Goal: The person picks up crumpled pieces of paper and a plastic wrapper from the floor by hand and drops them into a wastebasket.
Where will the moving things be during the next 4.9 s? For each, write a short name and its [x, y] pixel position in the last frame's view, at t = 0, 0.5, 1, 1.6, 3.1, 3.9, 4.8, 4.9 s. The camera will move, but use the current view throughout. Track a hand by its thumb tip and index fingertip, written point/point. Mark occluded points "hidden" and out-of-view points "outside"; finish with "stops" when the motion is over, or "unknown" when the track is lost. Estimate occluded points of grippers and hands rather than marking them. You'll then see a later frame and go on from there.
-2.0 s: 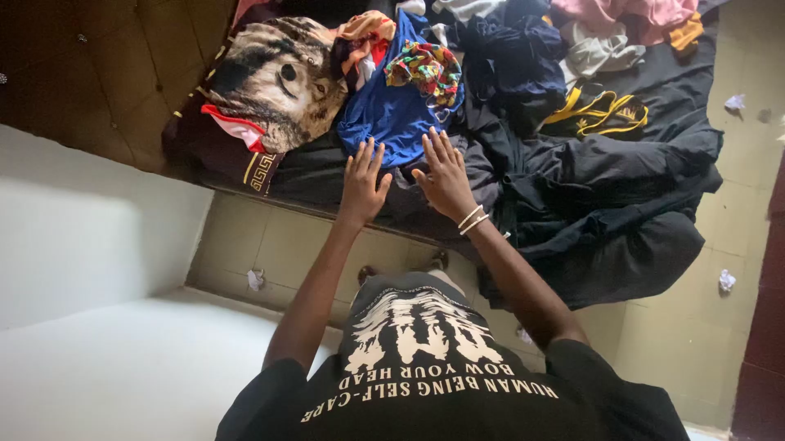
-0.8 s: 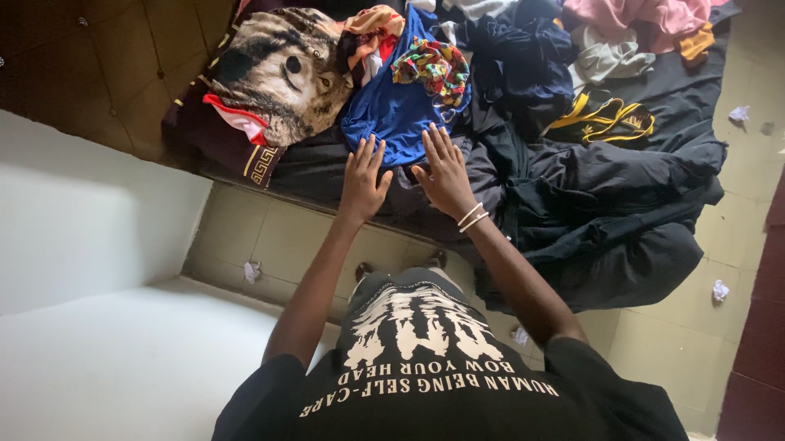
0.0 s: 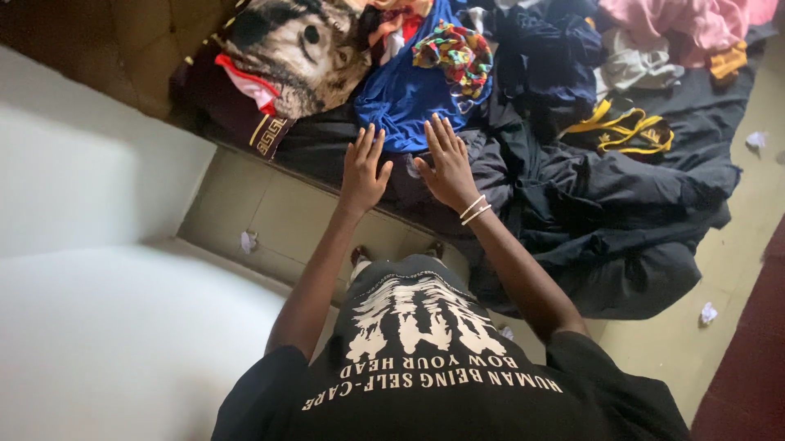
crumpled white paper: [248, 241] [248, 241] [248, 241] [248, 241] [255, 153] [496, 223] [728, 347] [763, 341]
left hand: [390, 162]/[381, 130] [330, 187]/[307, 163] [268, 262]/[245, 249] [258, 255]/[244, 241] [247, 163]/[235, 152] [481, 227]/[493, 219] [738, 349]/[761, 346] [767, 344]/outside
right hand: [415, 160]/[427, 122] [368, 172]/[362, 135] [300, 206]/[282, 185] [278, 213]/[261, 199] [255, 162]/[253, 148] [489, 218]/[493, 212] [711, 337]/[710, 334] [750, 334]/[756, 326]

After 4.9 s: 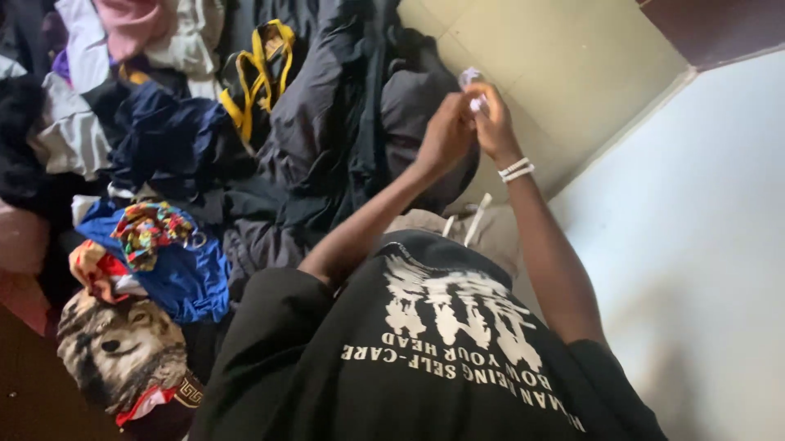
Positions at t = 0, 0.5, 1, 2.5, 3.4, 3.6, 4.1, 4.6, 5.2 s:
crumpled white paper: [476, 107] outside outside outside outside outside outside hidden hidden
left hand: [474, 115]/[476, 97] outside outside outside outside outside outside outside outside
right hand: [472, 103]/[468, 90] outside outside outside outside outside outside outside outside

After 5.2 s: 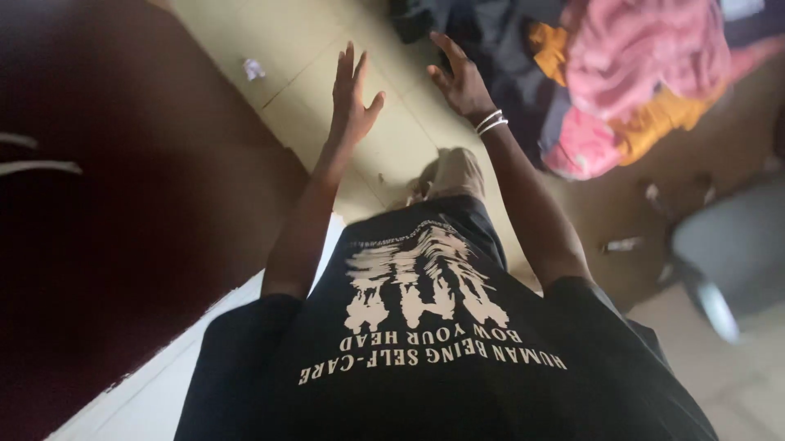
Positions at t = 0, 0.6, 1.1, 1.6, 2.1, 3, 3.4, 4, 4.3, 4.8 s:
left hand: [382, 96]/[364, 51] outside outside outside outside outside outside outside outside outside
right hand: [428, 68]/[438, 35] outside outside outside outside outside outside outside outside outside

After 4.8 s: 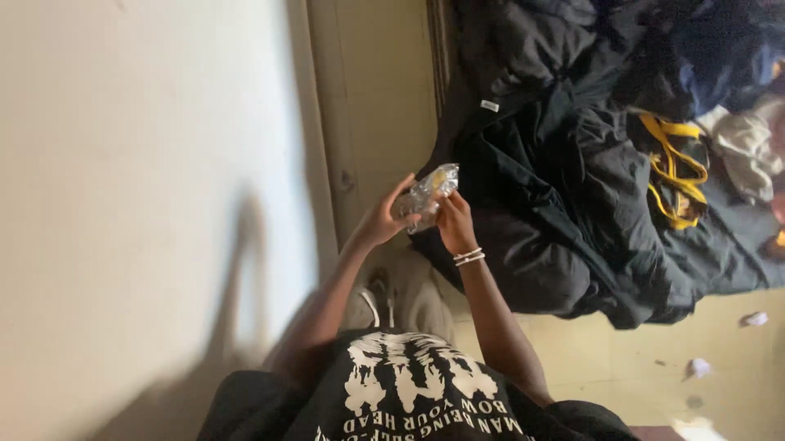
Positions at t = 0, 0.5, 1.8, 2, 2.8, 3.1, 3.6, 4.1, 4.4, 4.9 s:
clear plastic wrapper: [428, 196] [477, 257] outside outside outside outside outside outside outside outside
left hand: [421, 215]/[412, 171] [474, 300]/[490, 268] outside outside outside outside outside outside outside outside
right hand: [439, 192]/[433, 185] [508, 298]/[503, 297] outside outside outside outside outside outside outside outside

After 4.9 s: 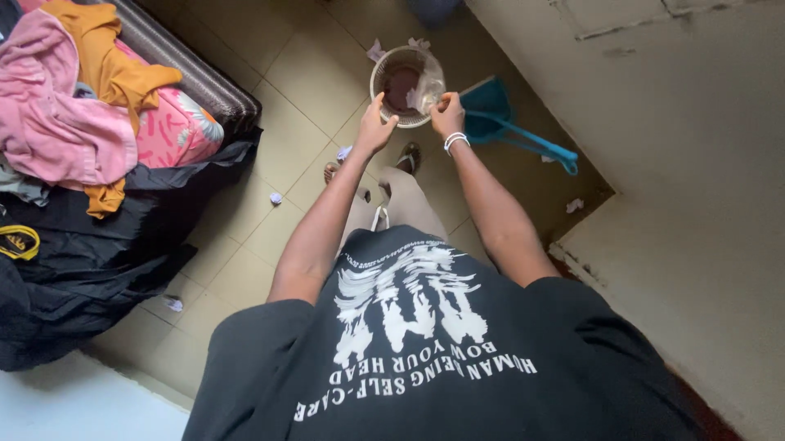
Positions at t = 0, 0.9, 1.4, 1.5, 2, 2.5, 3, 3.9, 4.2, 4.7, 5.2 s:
left hand: [398, 113]/[382, 85] [334, 126]/[323, 105] [202, 268]/[191, 265] [196, 295]/[181, 294] [183, 366]/[172, 374] [130, 407]/[120, 417] [71, 419]/[60, 426] [1, 426]/outside outside [34, 360]/[24, 351] [98, 309]/[87, 304]
right hand: [428, 101]/[441, 92] [357, 111]/[347, 105] [223, 230]/[219, 235] [205, 249]/[201, 253] [132, 319]/[122, 326] [79, 372]/[58, 384] [46, 388]/[26, 394] outside outside [23, 346]/[30, 336] [95, 307]/[97, 298]

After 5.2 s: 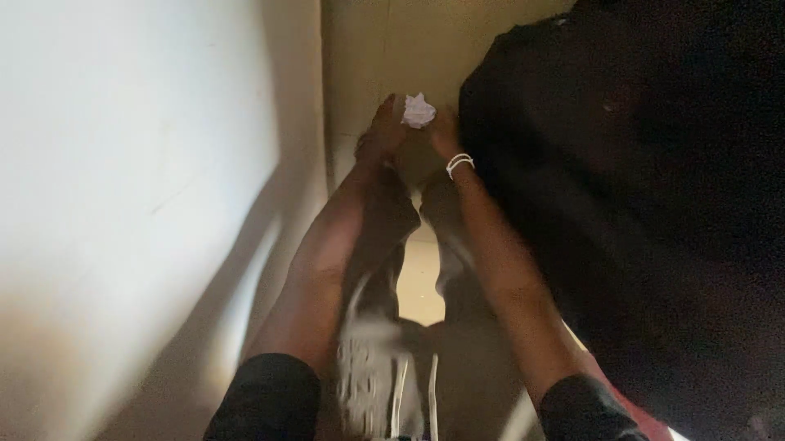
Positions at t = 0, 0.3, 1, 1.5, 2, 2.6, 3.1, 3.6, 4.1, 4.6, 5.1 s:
crumpled white paper: [418, 111] [439, 79] outside outside outside outside outside outside outside outside outside
left hand: [412, 119]/[398, 84] [433, 90]/[431, 66] [597, 266]/[617, 220] outside outside outside outside outside outside outside outside
right hand: [423, 116]/[433, 100] [436, 85]/[436, 70] [692, 273]/[690, 253] outside outside outside outside outside outside outside outside

